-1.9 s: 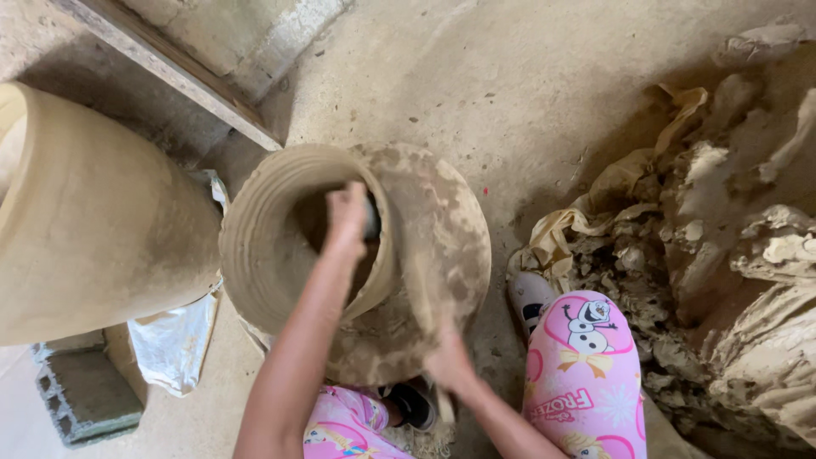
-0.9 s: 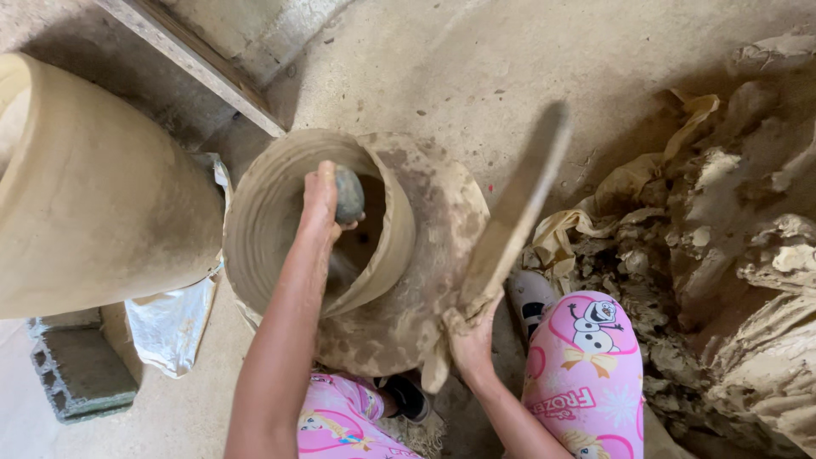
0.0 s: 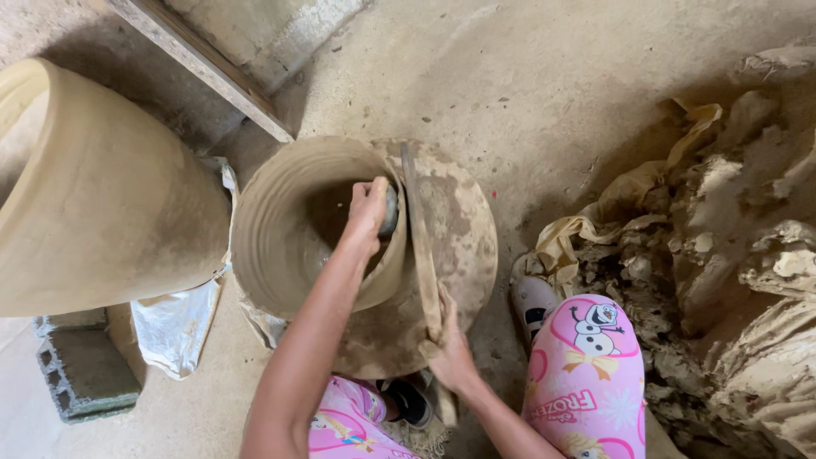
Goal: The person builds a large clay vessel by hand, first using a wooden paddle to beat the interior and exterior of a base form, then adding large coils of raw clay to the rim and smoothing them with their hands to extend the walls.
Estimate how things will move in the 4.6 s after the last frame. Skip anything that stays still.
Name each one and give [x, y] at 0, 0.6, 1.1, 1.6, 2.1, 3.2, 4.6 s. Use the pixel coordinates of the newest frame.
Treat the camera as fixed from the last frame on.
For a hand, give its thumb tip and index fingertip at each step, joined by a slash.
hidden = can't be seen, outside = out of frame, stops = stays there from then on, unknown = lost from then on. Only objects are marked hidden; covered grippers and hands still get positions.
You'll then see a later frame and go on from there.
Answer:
round grey stone: [386, 210] [365, 198] [378, 205] [362, 204] [378, 205] [390, 202] [384, 196]
wooden paddle: [427, 280] [506, 244] [425, 273] [478, 253] [420, 273] [432, 274] [436, 268]
left hand: [377, 176]/[381, 188] [352, 167]/[366, 182] [372, 165]/[370, 174] [349, 177]/[351, 187] [363, 168]/[362, 178] [381, 168]/[374, 174] [382, 166]/[370, 169]
right hand: [430, 339]/[443, 283] [456, 314]/[512, 287] [423, 343]/[441, 284] [448, 323]/[479, 286] [415, 331]/[442, 277] [432, 336]/[447, 274] [439, 338]/[452, 276]

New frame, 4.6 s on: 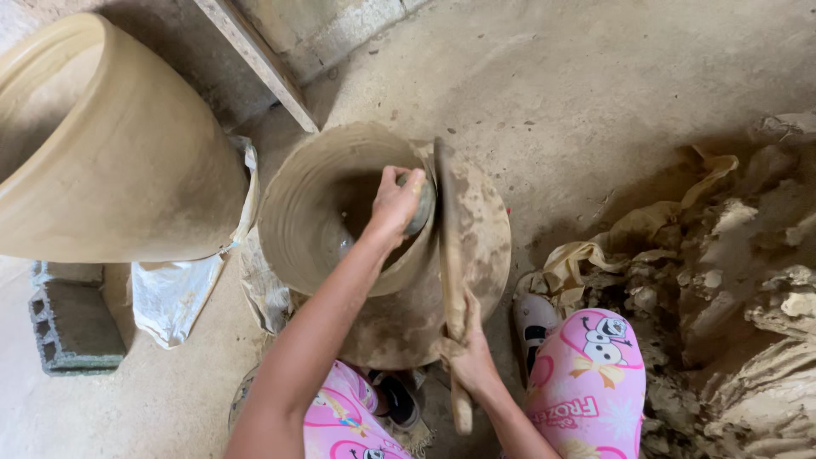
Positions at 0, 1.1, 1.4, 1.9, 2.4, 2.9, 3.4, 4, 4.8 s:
round grey stone: [416, 203] [416, 204] [417, 201] [418, 187] [425, 197] [414, 186] [422, 202] [424, 201] [415, 199]
wooden paddle: [453, 280] [473, 272] [464, 273] [503, 258] [465, 279] [505, 261] [460, 280] [452, 278] [481, 267]
left hand: [421, 173]/[407, 175] [417, 171]/[407, 178] [420, 175]/[409, 177] [413, 151]/[403, 158] [431, 169]/[417, 170] [409, 154]/[399, 160] [430, 172]/[414, 173] [427, 166]/[414, 171] [418, 164]/[409, 173]
right hand: [444, 348]/[466, 291] [456, 337]/[491, 295] [457, 337]/[480, 282] [471, 319]/[515, 276] [459, 339]/[481, 287] [470, 317]/[514, 280] [456, 342]/[475, 292] [442, 333]/[468, 278] [460, 332]/[498, 290]

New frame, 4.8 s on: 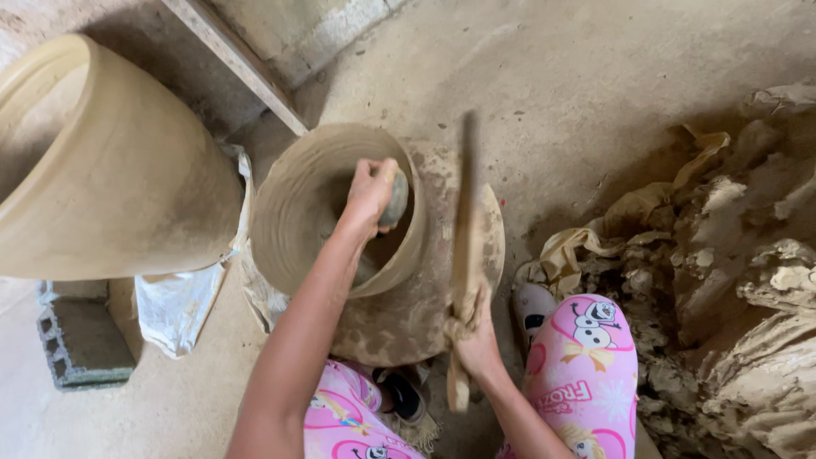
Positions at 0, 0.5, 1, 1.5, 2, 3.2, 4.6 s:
round grey stone: [394, 196] [410, 201] [395, 311] [372, 332] [383, 305] [374, 308] [372, 311]
wooden paddle: [467, 258] [450, 278] [526, 268] [491, 275] [483, 332] [485, 328] [489, 321]
small unfinished clay pot: [338, 212] [336, 216] [335, 279] [348, 300] [343, 286] [344, 290] [342, 293]
round pottery turntable: [393, 254] [392, 259] [380, 280] [378, 272] [389, 259] stops
left hand: [393, 161]/[385, 169] [410, 160]/[396, 166] [398, 319]/[397, 296] [388, 331]/[379, 322] [373, 274]/[377, 283] [367, 277]/[364, 289] [362, 282]/[375, 291]
right hand: [451, 325]/[486, 279] [443, 333]/[462, 276] [517, 343]/[543, 288] [470, 325]/[503, 284] [466, 377]/[501, 311] [451, 365]/[492, 334] [454, 367]/[491, 334]

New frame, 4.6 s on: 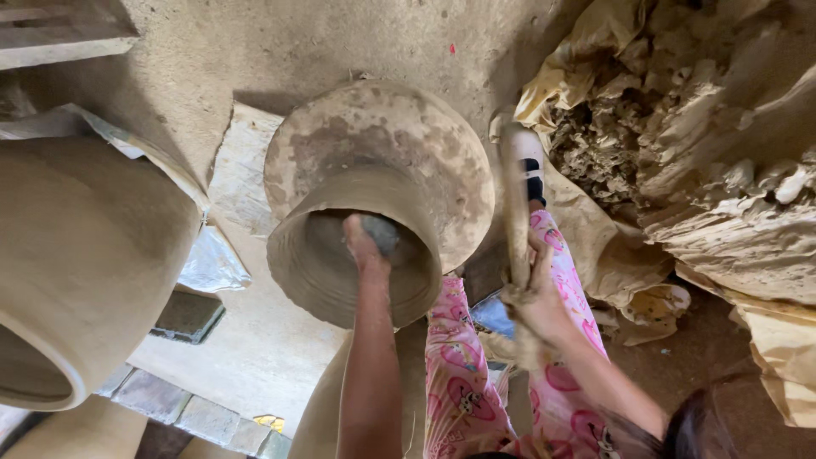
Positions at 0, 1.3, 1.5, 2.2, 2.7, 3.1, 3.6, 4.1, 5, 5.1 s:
round grey stone: [379, 233] [396, 247] [379, 237] [374, 236] [396, 240] [392, 240] [382, 236] [386, 239] [385, 233] [373, 230]
wooden paddle: [518, 240] [470, 275] [534, 203] [518, 240] [456, 270] [464, 270] [499, 252] [490, 280] [502, 266] [506, 210]
right hand: [507, 301]/[521, 248] [493, 320]/[492, 251] [508, 300]/[534, 240] [503, 305]/[527, 246] [486, 326]/[487, 265] [485, 315]/[473, 248] [489, 296]/[501, 234] [483, 264]/[485, 247] [510, 257]/[496, 240] [514, 256]/[505, 238]

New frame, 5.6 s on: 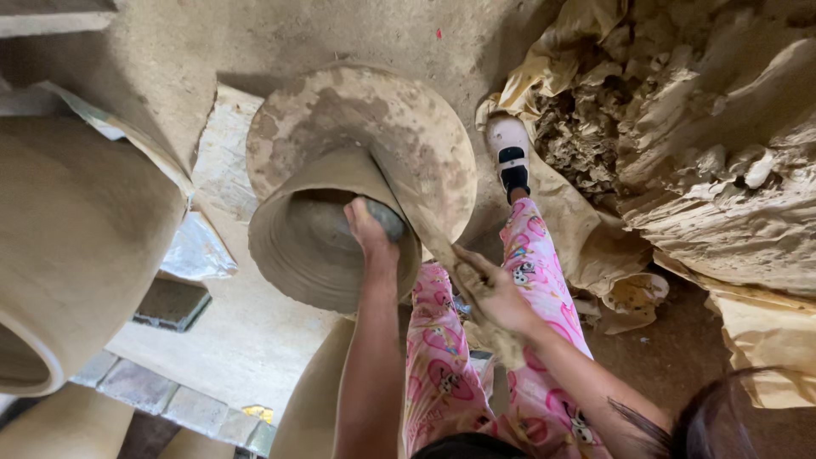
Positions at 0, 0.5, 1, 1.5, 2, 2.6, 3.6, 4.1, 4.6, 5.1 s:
round grey stone: [384, 222] [369, 222] [374, 222] [373, 222] [360, 212] [369, 214] [372, 219] [357, 209] [373, 215] [366, 215]
wooden paddle: [440, 249] [487, 235] [473, 254] [458, 250] [481, 193] [473, 240] [449, 235] [474, 178] [433, 240] [478, 223]
small unfinished clay pot: [334, 235] [334, 233] [331, 234] [326, 231] [329, 227] [328, 227] [326, 227] [327, 218] [327, 230] [329, 225]
round pottery turntable: [361, 172] [360, 165] [359, 164] [353, 165] [352, 159] [355, 161] [351, 163] [350, 151] [353, 168] [354, 162]
left hand: [354, 204]/[360, 198] [346, 203]/[356, 201] [350, 204]/[359, 197] [350, 201]/[354, 196] [338, 203]/[347, 196] [345, 199]/[350, 192] [347, 198]/[353, 191] [335, 203]/[345, 196] [344, 198]/[355, 194] [338, 201]/[351, 193]
right hand: [455, 262]/[453, 236] [504, 249]/[497, 228] [487, 254]/[485, 221] [479, 268]/[472, 244] [492, 247]/[492, 221] [489, 250]/[479, 232] [475, 255]/[464, 235] [493, 233]/[488, 206] [459, 254]/[452, 227] [497, 234]/[486, 216]

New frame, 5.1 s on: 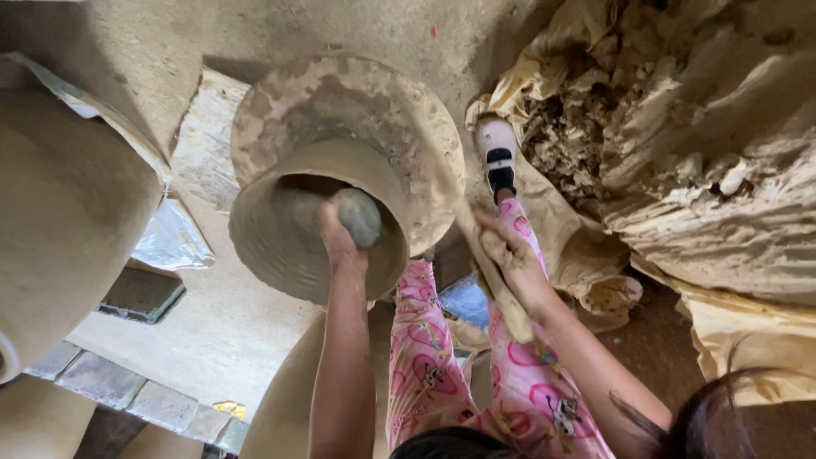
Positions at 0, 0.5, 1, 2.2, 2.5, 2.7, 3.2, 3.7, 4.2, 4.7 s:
round grey stone: [357, 217] [370, 217] [370, 226] [371, 211] [362, 209] [361, 212] [342, 198] [358, 193] [258, 404] [258, 404]
wooden paddle: [469, 229] [431, 246] [461, 234] [430, 242] [455, 256] [459, 241] [479, 215] [466, 20] hidden hidden
small unfinished clay pot: [319, 226] [320, 231] [325, 222] [317, 228] [316, 228] [310, 231] [267, 279] [264, 318] stops
round pottery turntable: [347, 163] [349, 165] [353, 156] [348, 156] [348, 157] [344, 160] [317, 195] [325, 220] stops
left hand: [329, 201]/[342, 194] [338, 202]/[348, 197] [339, 210]/[348, 201] [343, 201]/[346, 196] [337, 198]/[338, 193] [335, 197]/[337, 196] [314, 177]/[321, 180] [381, 207]/[350, 157] [47, 442]/[36, 382] [298, 272]/[298, 272]
right hand: [487, 241]/[477, 222] [465, 252]/[461, 223] [476, 246]/[466, 226] [459, 244]/[455, 213] [462, 242]/[456, 218] [466, 246]/[456, 225] [485, 216]/[479, 187] [495, 136]/[509, 86] [465, 119]/[492, 90] outside

